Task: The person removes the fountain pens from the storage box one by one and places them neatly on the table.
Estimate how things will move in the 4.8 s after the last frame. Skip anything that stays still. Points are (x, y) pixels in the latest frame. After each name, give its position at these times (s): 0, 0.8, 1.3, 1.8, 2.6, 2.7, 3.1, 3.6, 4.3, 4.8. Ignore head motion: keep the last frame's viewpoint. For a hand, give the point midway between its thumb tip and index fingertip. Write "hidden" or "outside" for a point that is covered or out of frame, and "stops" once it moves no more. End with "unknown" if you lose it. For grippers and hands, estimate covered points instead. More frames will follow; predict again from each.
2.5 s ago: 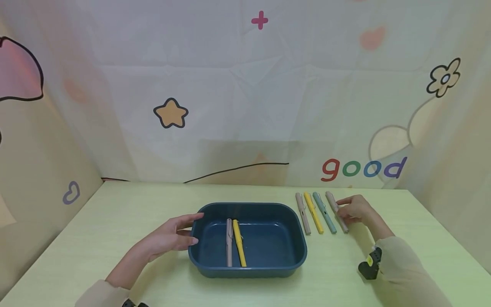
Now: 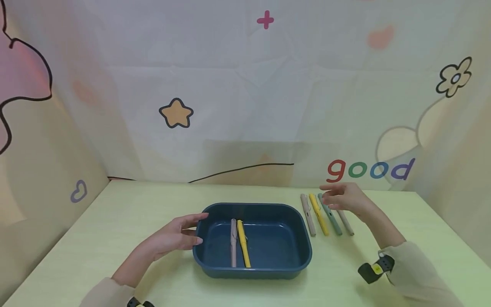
yellow fountain pen: (244, 243) (244, 243) (244, 243) (244, 243) (243, 242) (243, 242) (244, 242) (251, 243) (264, 230) (279, 215)
right hand: (318, 191) (273, 212) (257, 223) (249, 230) (246, 236) (246, 236) (245, 239) (250, 234) (263, 220) (277, 207)

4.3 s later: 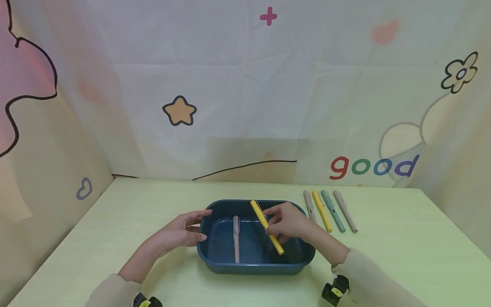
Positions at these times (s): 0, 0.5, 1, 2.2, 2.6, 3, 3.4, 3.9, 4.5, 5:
yellow fountain pen: (267, 227) (282, 212) (301, 203) (350, 199) (357, 201) (362, 206) (361, 209) (359, 211) stops
right hand: (266, 218) (280, 204) (297, 195) (345, 194) (352, 197) (357, 200) (356, 203) (355, 206) stops

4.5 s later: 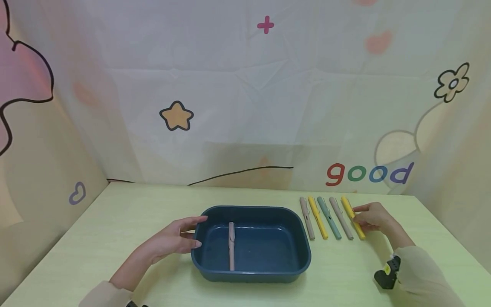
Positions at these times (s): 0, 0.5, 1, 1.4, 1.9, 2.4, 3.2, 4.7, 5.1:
right hand: (349, 212) (349, 213) (349, 213) (352, 210) (345, 197) (319, 195) (269, 213) (237, 236) (235, 238)

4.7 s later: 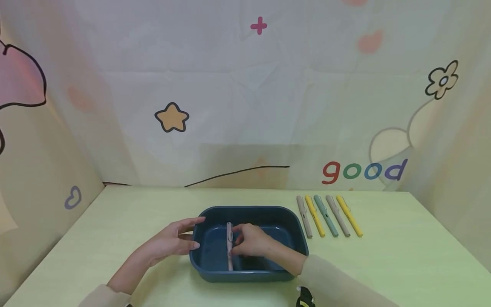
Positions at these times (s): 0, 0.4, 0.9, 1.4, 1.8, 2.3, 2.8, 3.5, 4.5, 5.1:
pale pink fountain pen: (229, 246) (230, 245) (232, 245) (241, 243) (252, 232) (288, 203) (329, 197) (358, 204) (365, 215) (364, 215)
right hand: (235, 236) (232, 238) (234, 241) (243, 233) (254, 220) (288, 195) (325, 190) (354, 199) (362, 209) (360, 210)

